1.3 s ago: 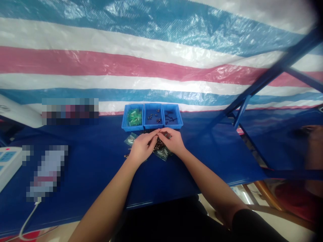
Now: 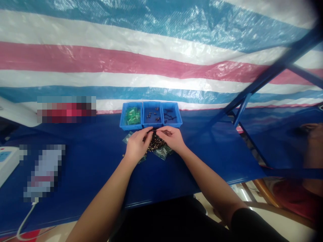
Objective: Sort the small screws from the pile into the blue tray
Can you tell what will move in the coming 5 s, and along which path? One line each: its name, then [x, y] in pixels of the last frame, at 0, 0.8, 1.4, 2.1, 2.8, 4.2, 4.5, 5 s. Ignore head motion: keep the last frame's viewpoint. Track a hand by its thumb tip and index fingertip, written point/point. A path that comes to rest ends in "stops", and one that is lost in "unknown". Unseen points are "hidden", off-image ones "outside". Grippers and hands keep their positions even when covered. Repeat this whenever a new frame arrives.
small dark screw: [154, 130] [155, 130] [156, 131] [169, 120] hidden hidden hidden hidden
right hand: [158, 133]/[157, 132] [159, 133]/[157, 131] [159, 133]/[158, 130] [170, 122]/[170, 120] [163, 137]/[161, 135] [157, 133]/[156, 131] stops

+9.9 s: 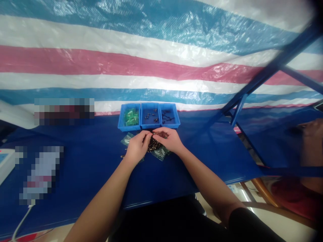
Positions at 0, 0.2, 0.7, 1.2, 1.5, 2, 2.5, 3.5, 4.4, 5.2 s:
left hand: [150, 136]/[151, 135] [151, 136]/[151, 133] [151, 136]/[152, 133] [151, 136]/[152, 132] [151, 136]/[152, 132] [151, 137]/[153, 134] [151, 136]/[152, 133] [151, 136]/[151, 132] [148, 135]/[150, 132] [144, 132]/[145, 129]
right hand: [154, 137]/[153, 132] [155, 135]/[154, 132] [154, 137]/[153, 132] [155, 135]/[154, 130] [155, 135]/[154, 131] [155, 137]/[153, 132] [154, 136]/[153, 131] [154, 136]/[153, 132] [157, 133]/[157, 132] [156, 141]/[151, 138]

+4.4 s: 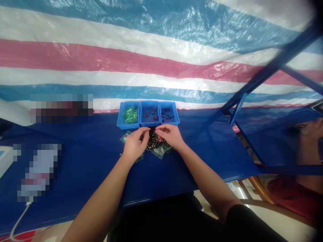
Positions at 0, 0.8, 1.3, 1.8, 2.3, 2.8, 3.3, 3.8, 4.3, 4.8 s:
right hand: [156, 131]/[156, 130] [155, 139]/[150, 137] [160, 141]/[158, 140] [157, 137]/[157, 135] [156, 134]/[153, 131] stops

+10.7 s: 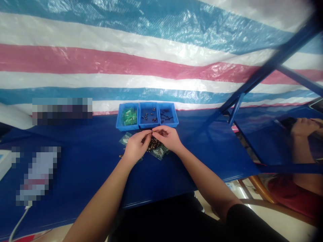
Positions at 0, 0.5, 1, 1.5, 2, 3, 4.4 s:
right hand: [154, 134]/[153, 131] [158, 131]/[155, 128] [157, 143]/[154, 141] [159, 142]/[154, 140] [157, 140]/[155, 140] [153, 134]/[152, 132] [152, 136]/[152, 131]

